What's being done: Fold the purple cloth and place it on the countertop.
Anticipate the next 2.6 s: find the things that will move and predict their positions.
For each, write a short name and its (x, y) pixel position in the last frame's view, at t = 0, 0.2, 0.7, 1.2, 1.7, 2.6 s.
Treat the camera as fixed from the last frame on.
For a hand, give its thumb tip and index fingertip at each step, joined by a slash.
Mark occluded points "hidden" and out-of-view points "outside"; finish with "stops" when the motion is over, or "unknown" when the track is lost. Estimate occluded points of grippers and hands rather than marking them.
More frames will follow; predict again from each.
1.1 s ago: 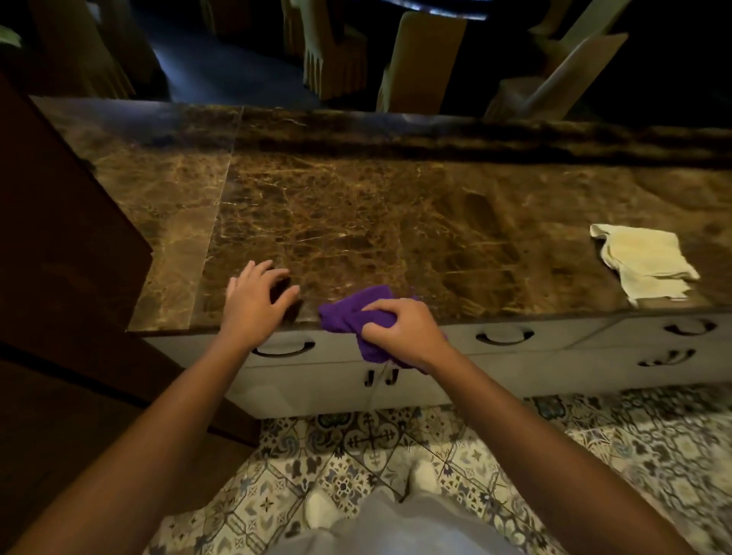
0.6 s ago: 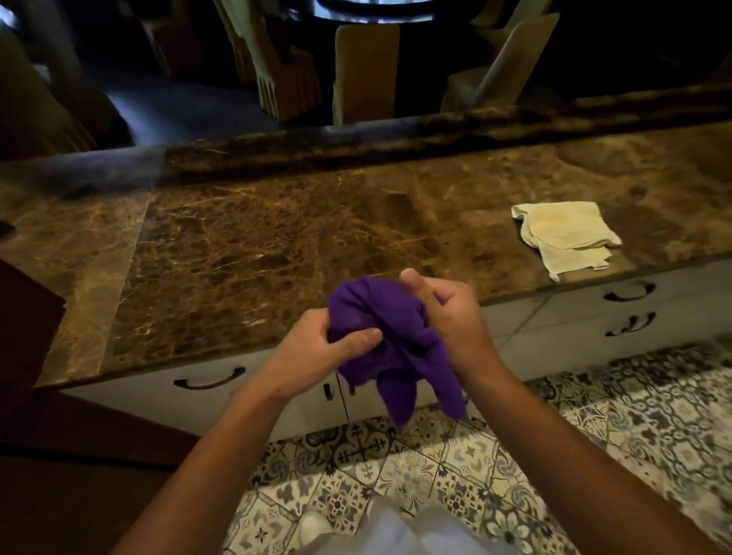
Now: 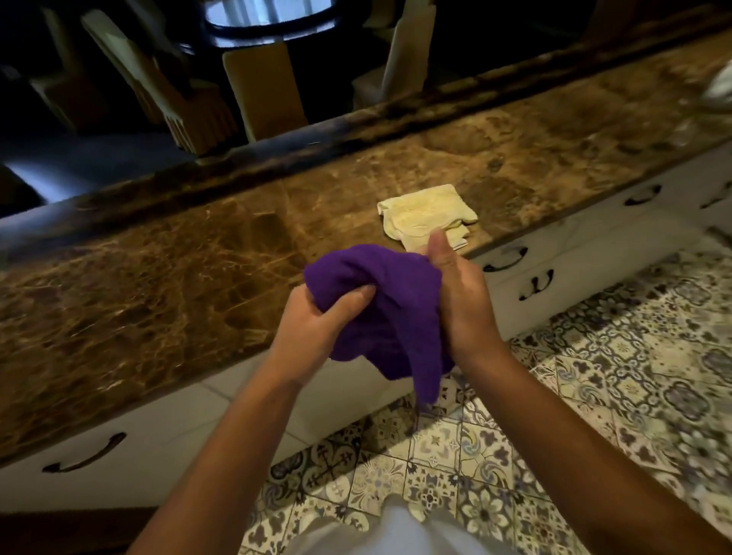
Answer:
purple cloth: (383, 311) (424, 303) (473, 271) (526, 211) (541, 170) (516, 186)
left hand: (373, 287)/(376, 272) (409, 268)/(412, 254) (473, 242)/(485, 234) (524, 198)/(514, 211) (518, 163)/(520, 171) (496, 173)/(482, 188)
right hand: (433, 229)/(399, 277) (477, 270)/(442, 277) (495, 252)/(477, 258) (532, 206)/(538, 193) (557, 160)/(556, 151) (526, 158)/(533, 165)

